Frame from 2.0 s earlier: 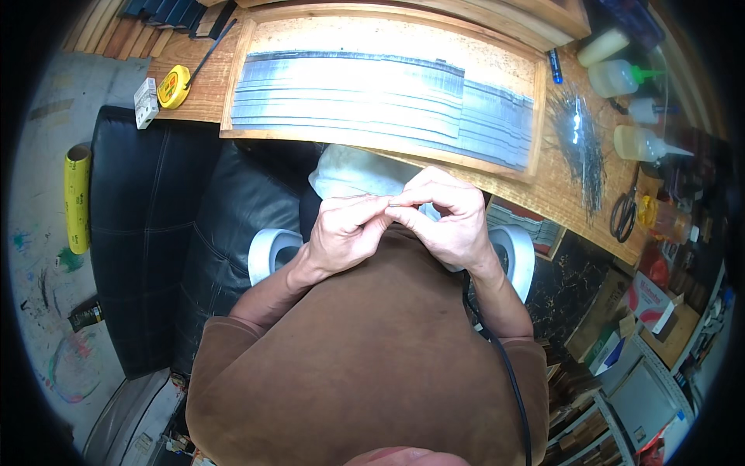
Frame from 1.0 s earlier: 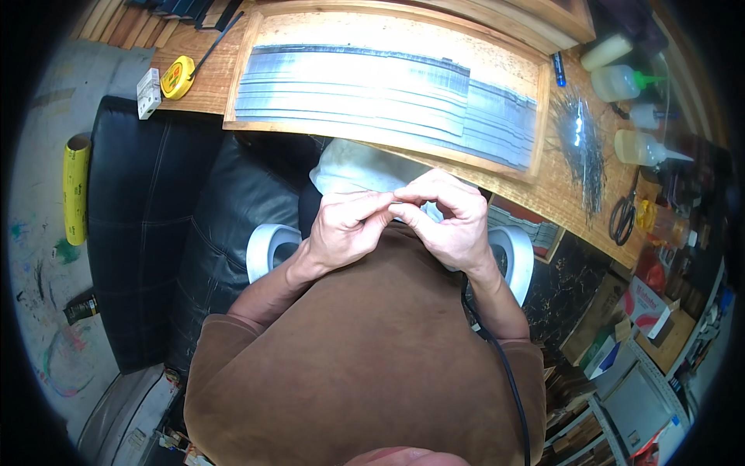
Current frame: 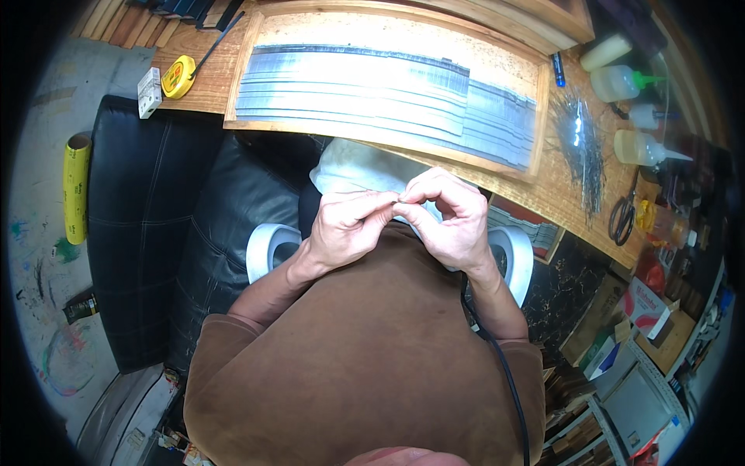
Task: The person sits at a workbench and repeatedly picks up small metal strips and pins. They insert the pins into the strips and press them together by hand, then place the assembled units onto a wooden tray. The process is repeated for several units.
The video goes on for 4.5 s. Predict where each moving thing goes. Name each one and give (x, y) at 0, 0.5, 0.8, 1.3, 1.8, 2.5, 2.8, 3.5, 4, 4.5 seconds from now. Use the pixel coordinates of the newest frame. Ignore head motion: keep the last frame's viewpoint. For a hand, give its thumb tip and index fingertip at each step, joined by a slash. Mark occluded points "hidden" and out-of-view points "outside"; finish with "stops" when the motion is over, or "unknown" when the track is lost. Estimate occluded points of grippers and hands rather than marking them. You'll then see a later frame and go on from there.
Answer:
small stack of thin metal strips: (396, 200) (396, 200) (400, 199) (429, 190) (427, 177) (417, 205) (401, 210) (386, 209) stops
left hand: (393, 208)/(400, 196) (392, 206)/(398, 195) (398, 202)/(407, 194) (444, 191)/(460, 177) (445, 172)/(466, 162) (428, 195)/(432, 202) (406, 217)/(413, 209) (393, 214)/(401, 205) stops
right hand: (400, 207)/(406, 203) (402, 203)/(405, 200) (477, 195)/(482, 194) (463, 186)/(470, 180) (453, 176)/(455, 165) (426, 178)/(418, 179) (409, 209)/(413, 198) (396, 216)/(392, 204) stops

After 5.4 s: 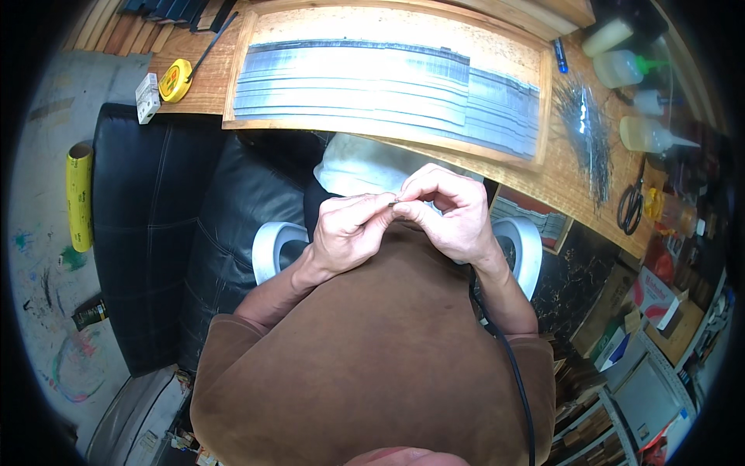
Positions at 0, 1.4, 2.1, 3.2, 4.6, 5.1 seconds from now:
small stack of thin metal strips: (392, 203) (414, 184) (401, 198) stops
left hand: (395, 211)/(398, 196) (432, 180)/(445, 166) (406, 206)/(413, 195) (406, 208)/(417, 194) (402, 209)/(410, 196) (405, 208)/(411, 195)
right hand: (400, 206)/(403, 199) (434, 177)/(443, 169) (406, 205)/(409, 197) stops

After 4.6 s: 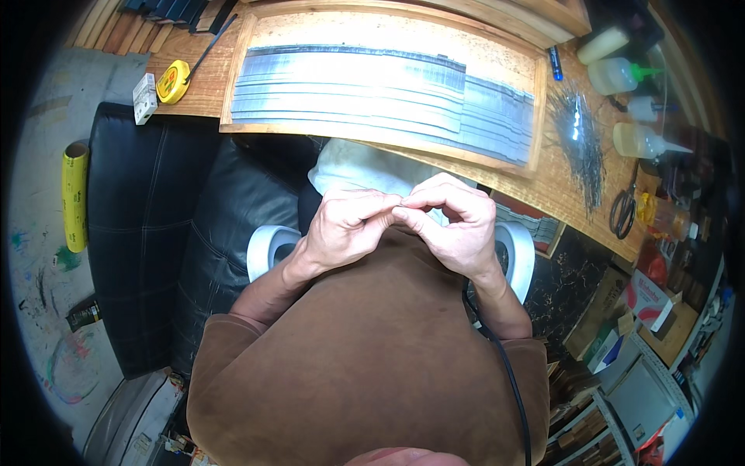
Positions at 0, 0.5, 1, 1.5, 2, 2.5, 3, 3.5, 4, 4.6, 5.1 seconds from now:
small stack of thin metal strips: (398, 205) (400, 205) (400, 205) (430, 191) (449, 177) (426, 180) (426, 193) (428, 203) (417, 210) (420, 200) (417, 202)
left hand: (397, 214)/(405, 201) (400, 214)/(406, 201) (402, 213)/(408, 200) (433, 199)/(440, 192) (447, 181)/(473, 170) (433, 184)/(439, 174) (426, 200)/(429, 171) (412, 162)/(430, 170) (421, 193)/(427, 178) (427, 192)/(431, 189) (425, 193)/(429, 190)
right hand: (400, 214)/(404, 203) (404, 211)/(409, 205) (407, 208)/(411, 203) (557, 173)/(560, 172) (458, 182)/(464, 177) (434, 202)/(453, 185) (425, 215)/(437, 213) (422, 231)/(436, 230) (412, 239)/(430, 239) (412, 220)/(427, 220) (430, 202)/(438, 194)

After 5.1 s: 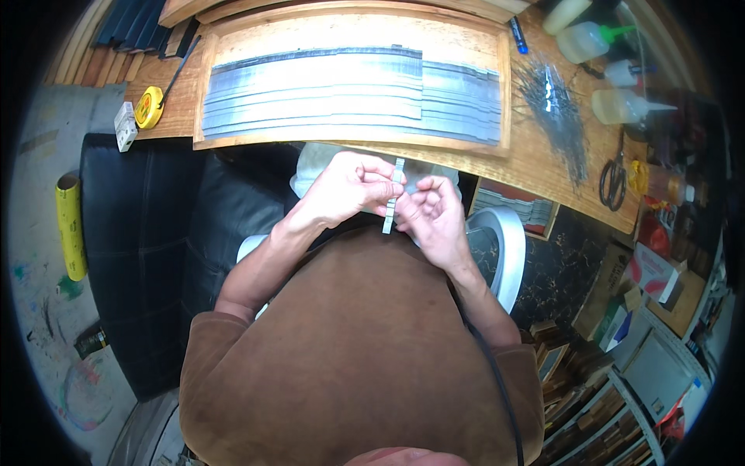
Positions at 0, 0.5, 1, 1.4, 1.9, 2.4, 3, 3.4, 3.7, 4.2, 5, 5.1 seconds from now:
small stack of thin metal strips: (393, 196) (393, 216) (394, 195) (394, 200) (387, 225) (386, 225) (385, 225) (385, 225) (386, 225) (386, 223) stops
left hand: (399, 185)/(404, 182) (402, 204)/(407, 203) (399, 186)/(406, 188) (399, 191)/(405, 193) (390, 214)/(401, 212) (389, 214)/(400, 211) (388, 213)/(398, 211) (388, 214)/(398, 212) (387, 215)/(397, 212) (388, 213)/(396, 210) stops
right hand: (406, 193)/(415, 185) (398, 187)/(394, 186) (401, 175)/(391, 173) (400, 177)/(393, 174) (391, 200)/(385, 196) (391, 200)/(384, 194) (390, 200)/(392, 179) (392, 202)/(393, 181) (393, 199)/(397, 182) (394, 197)/(399, 180) stops

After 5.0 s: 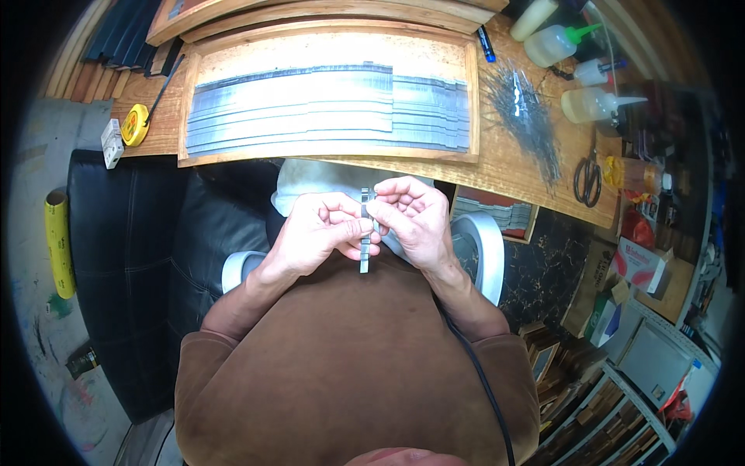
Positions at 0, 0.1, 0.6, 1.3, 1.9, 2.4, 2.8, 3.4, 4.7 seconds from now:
small stack of thin metal strips: (365, 231) (365, 231) (370, 230) (368, 216) (377, 230) (378, 223) (380, 204) (391, 176) (355, 237)
left hand: (368, 219)/(370, 221) (368, 219)/(371, 221) (371, 218)/(374, 219) (369, 208)/(373, 207) (382, 221)/(388, 222) (382, 213)/(386, 220) (382, 202)/(388, 200) (397, 186)/(410, 171) (357, 229)/(368, 228)
right hand: (373, 205)/(375, 190) (374, 205)/(375, 190) (377, 203)/(379, 189) (460, 166)/(463, 152) (388, 204)/(384, 193) (379, 199)/(375, 200) (382, 192)/(380, 188) (402, 175)/(407, 170) (356, 214)/(349, 201)

